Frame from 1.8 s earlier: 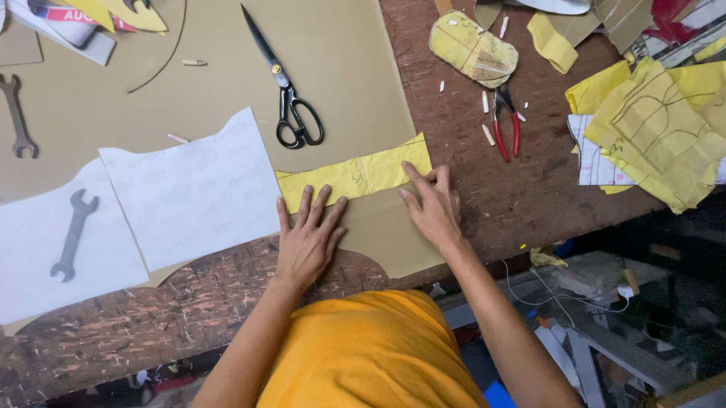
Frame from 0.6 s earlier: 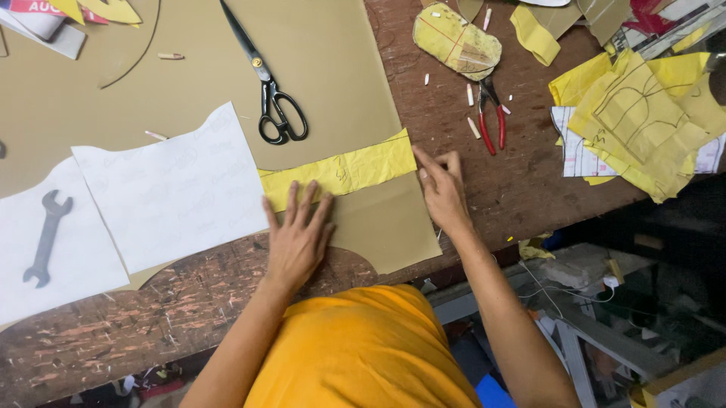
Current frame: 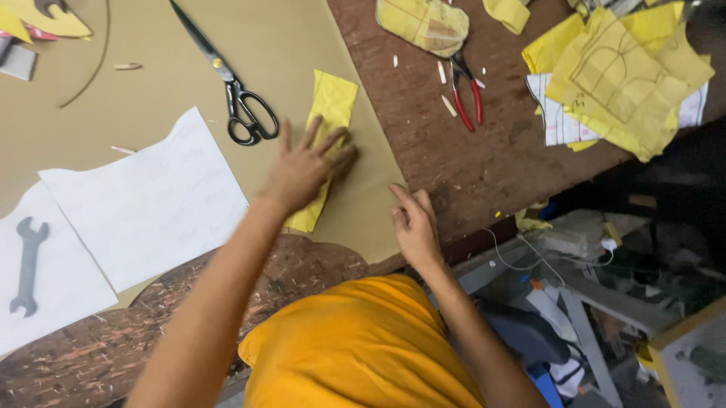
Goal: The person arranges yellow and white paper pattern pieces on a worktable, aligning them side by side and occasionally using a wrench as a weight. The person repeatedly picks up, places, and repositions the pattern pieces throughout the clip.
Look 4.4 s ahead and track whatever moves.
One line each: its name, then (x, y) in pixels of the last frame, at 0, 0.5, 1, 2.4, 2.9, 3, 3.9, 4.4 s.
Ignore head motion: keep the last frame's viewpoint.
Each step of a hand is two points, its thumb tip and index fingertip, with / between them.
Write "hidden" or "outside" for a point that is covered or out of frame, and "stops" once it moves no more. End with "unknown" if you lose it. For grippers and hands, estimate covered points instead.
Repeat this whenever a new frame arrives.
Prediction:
wrinkled yellow paper strip: (322, 147) (358, 177) (364, 176) (365, 175) (366, 179) (351, 185) stops
left hand: (330, 180)/(354, 140) (389, 206)/(360, 157) (370, 203)/(345, 149) (372, 206)/(340, 149) (370, 202)/(339, 146) (372, 205)/(340, 149) outside outside
right hand: (396, 212)/(393, 186) (391, 239)/(396, 204) (401, 240)/(405, 213) (411, 240)/(412, 221) (403, 239)/(408, 216) (418, 238)/(424, 218) (71, 267)/(51, 242) (110, 221)/(95, 206)

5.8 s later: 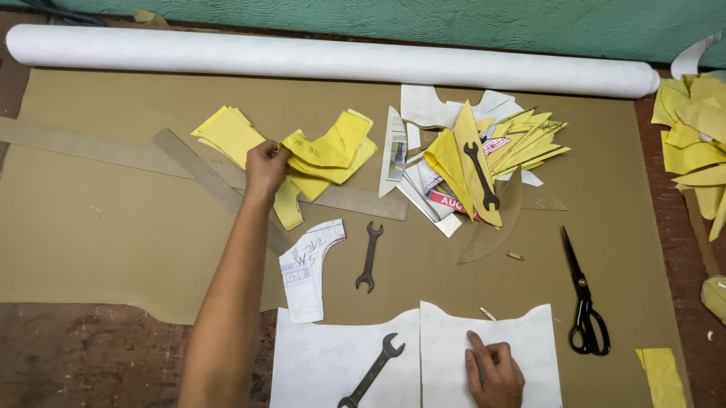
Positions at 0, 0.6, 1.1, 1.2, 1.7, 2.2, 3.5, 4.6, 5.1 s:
smooth dull-yellow folded paper strip: (228, 130) (231, 124) (270, 138) (258, 134) (383, 283) outside (647, 385) outside (649, 375)
black tailor's scissors: (583, 292) (583, 292) (583, 292) (583, 292) (583, 292) (583, 292) (579, 278) (579, 234) (579, 234)
folded yellow pattern piece marked SM: hidden hidden (303, 148) (290, 176) stops
bunch of curved yellow pattern pieces: (329, 150) (355, 168) stops
left hand: (286, 148)/(286, 149) (259, 157)/(239, 129) (230, 110)/(239, 112) (232, 109)/(238, 110) (329, 244)/(352, 232) (441, 403)/(441, 358) (577, 272)/(580, 269) outside (627, 338)/(613, 314)
right hand: (470, 353)/(471, 334) (471, 355)/(472, 338) (475, 356)/(476, 339) (473, 357)/(475, 340) (469, 341)/(475, 312) outside/(500, 378) outside outside outside

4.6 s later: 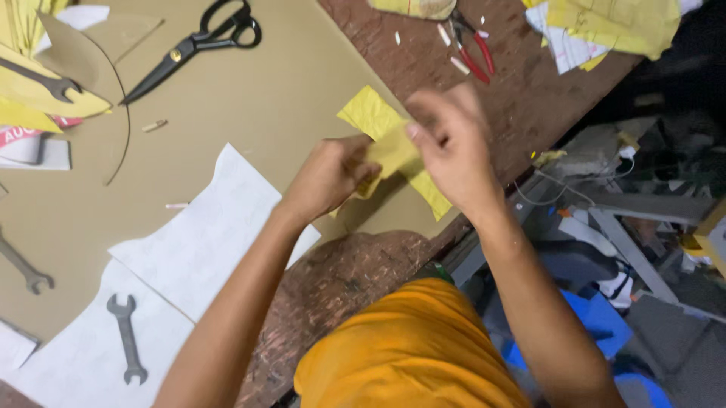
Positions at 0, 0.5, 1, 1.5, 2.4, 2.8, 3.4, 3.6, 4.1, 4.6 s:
smooth dull-yellow folded paper strip: (388, 155) (319, 164) (326, 157) (329, 157) (331, 152) (325, 150) (330, 161) (318, 158) (215, 355) outside
left hand: (374, 174)/(370, 162) (290, 140)/(270, 123) (341, 185)/(315, 144) (349, 194)/(319, 143) (344, 198)/(314, 138) (308, 201)/(281, 170) (298, 363)/(275, 350) (302, 364)/(276, 353) (202, 387)/(143, 344) outside
right hand: (415, 145)/(419, 115) (364, 204)/(366, 197) (378, 205)/(382, 188) (385, 224)/(379, 203) (384, 234)/(384, 204) (397, 210)/(394, 191) (332, 166)/(304, 127) (318, 149)/(309, 134) (247, 278)/(237, 261) (204, 315)/(201, 296)

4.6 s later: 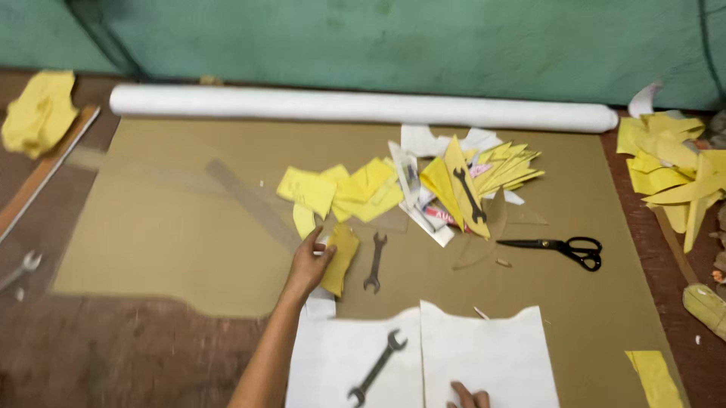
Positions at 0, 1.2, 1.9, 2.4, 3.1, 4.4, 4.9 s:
wrinkled yellow paper strip: (655, 382) (655, 382) (655, 382) (655, 382) (655, 382) (673, 386) (694, 395)
smooth dull-yellow folded paper strip: (339, 258) (326, 251) stops
bright yellow paper strip with center line: hidden (394, 316) (438, 396) outside (596, 348) (605, 344) (603, 325)
folded yellow pattern piece marked SM: (306, 189) (360, 288) (290, 300) stops
left hand: (329, 243)/(316, 221) (325, 305)/(337, 306) (444, 407)/(448, 341) (485, 381)/(483, 368) (604, 354)/(611, 319) (587, 317)/(587, 309) (599, 340)/(575, 309)
right hand: (444, 374)/(447, 359) (407, 315)/(402, 312) (466, 384)/(461, 382) outside outside outside (707, 393)/(703, 370)

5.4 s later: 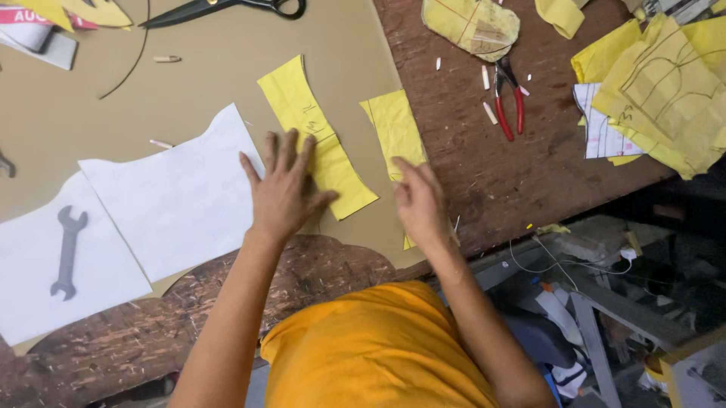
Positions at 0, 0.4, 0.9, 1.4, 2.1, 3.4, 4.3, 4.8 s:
wrinkled yellow paper strip: (403, 167) (401, 176) (402, 178) (399, 177) (401, 179) stops
bright yellow paper strip with center line: (315, 138) (322, 150) (324, 155) (320, 154) (318, 158) (324, 161) stops
left hand: (333, 196)/(306, 138) (331, 225)/(317, 151) (337, 224)/(316, 151) (332, 225)/(311, 155) (332, 225)/(304, 166) (320, 220)/(302, 179) (406, 230)/(391, 169) (424, 281)/(417, 250)
right hand: (396, 187)/(395, 157) (400, 201)/(402, 163) (405, 200)/(408, 161) (414, 210)/(411, 172) (427, 198)/(432, 163) (464, 261)/(466, 257) (432, 212)/(414, 176) (431, 214)/(412, 179)

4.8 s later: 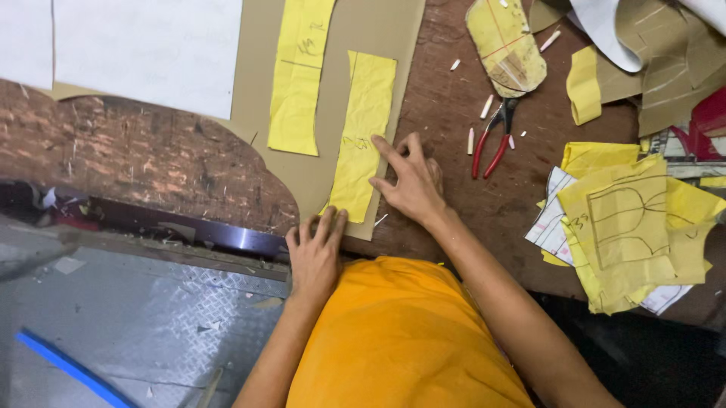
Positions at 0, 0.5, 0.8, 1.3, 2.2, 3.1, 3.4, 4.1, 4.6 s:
large tan sheet of material: (259, 62) (259, 62) (259, 62) (259, 62) (255, 86) (248, 71) stops
left hand: (332, 245)/(341, 211) (334, 249)/(341, 215) (330, 263)/(335, 228) (333, 269)/(337, 235) (363, 263)/(353, 227) (360, 235)/(355, 201) (338, 249)/(354, 213) stops
right hand: (374, 186)/(375, 141) (375, 187)/(376, 142) (376, 186)/(378, 141) (375, 237)/(368, 224) (391, 187)/(390, 178) (378, 168)/(375, 134) (378, 167)/(382, 127) (377, 149)/(382, 102) (379, 140)/(384, 89)

